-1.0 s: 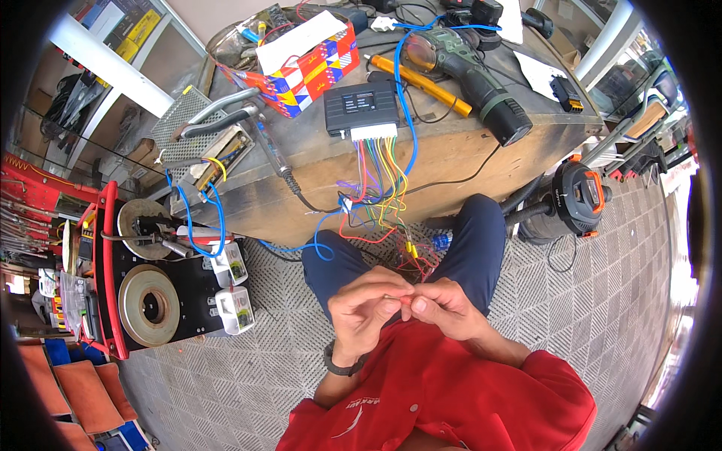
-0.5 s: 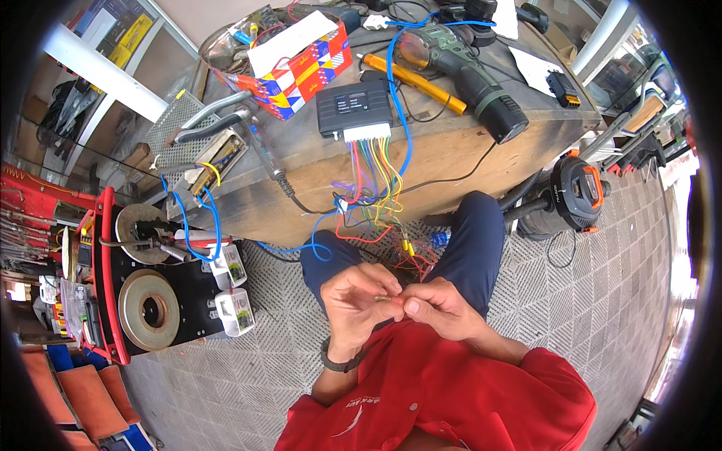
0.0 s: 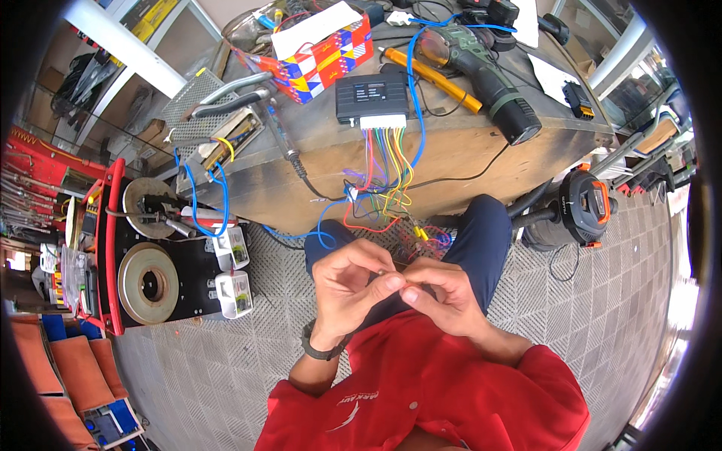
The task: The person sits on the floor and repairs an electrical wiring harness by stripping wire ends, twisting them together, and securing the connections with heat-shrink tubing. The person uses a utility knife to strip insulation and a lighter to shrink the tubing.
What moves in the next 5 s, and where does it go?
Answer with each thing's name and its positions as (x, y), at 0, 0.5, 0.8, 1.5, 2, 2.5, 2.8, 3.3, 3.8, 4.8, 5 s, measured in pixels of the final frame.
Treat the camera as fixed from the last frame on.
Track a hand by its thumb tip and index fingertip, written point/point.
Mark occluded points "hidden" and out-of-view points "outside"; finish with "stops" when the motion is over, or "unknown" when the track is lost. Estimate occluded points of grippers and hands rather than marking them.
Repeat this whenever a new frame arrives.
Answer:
white paper sheet: (316, 29) (316, 29) (316, 29) (316, 29) (316, 29) (316, 29) (322, 33) (304, 31) (295, 31) (291, 35) (292, 38)
red test probe with lead: (404, 282) (433, 267) (438, 268) (456, 260) (457, 245) (473, 240) (483, 236) (500, 230) (499, 231) (479, 198) (492, 209)
left hand: (397, 281)/(385, 271) (294, 152)/(287, 137) (311, 114)/(312, 103) (421, 279)/(412, 264) (417, 278)/(407, 288) (276, 115)/(253, 107) (304, 41)/(274, 36) (267, 25)/(250, 18) (253, 26)/(237, 17) (247, 33)/(233, 21) (253, 32)/(233, 14)
right hand: (403, 294)/(394, 286) (429, 281)/(424, 264) (436, 280)/(431, 263) (454, 267)/(451, 253) (455, 252)/(450, 243) (459, 238)/(449, 260) (467, 243)/(458, 264) (468, 216)/(463, 226) (468, 219)/(463, 227) (477, 220)/(467, 188) (473, 226)/(474, 210)

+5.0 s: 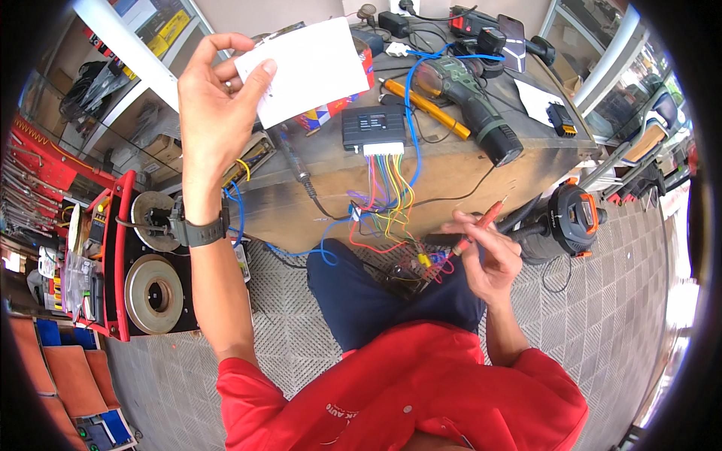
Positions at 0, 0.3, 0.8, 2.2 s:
white paper sheet: (305, 70) (278, 47) (295, 57) (301, 62)
red test probe with lead: (481, 224) (519, 201) (461, 196) (454, 196)
left hand: (272, 63)/(252, 44) (249, 50)/(253, 44) (273, 63)/(272, 47) (386, 231)/(378, 224)
right hand: (465, 240)/(464, 225) (522, 221)/(508, 211) (422, 192)/(444, 212) (419, 196)/(440, 211)

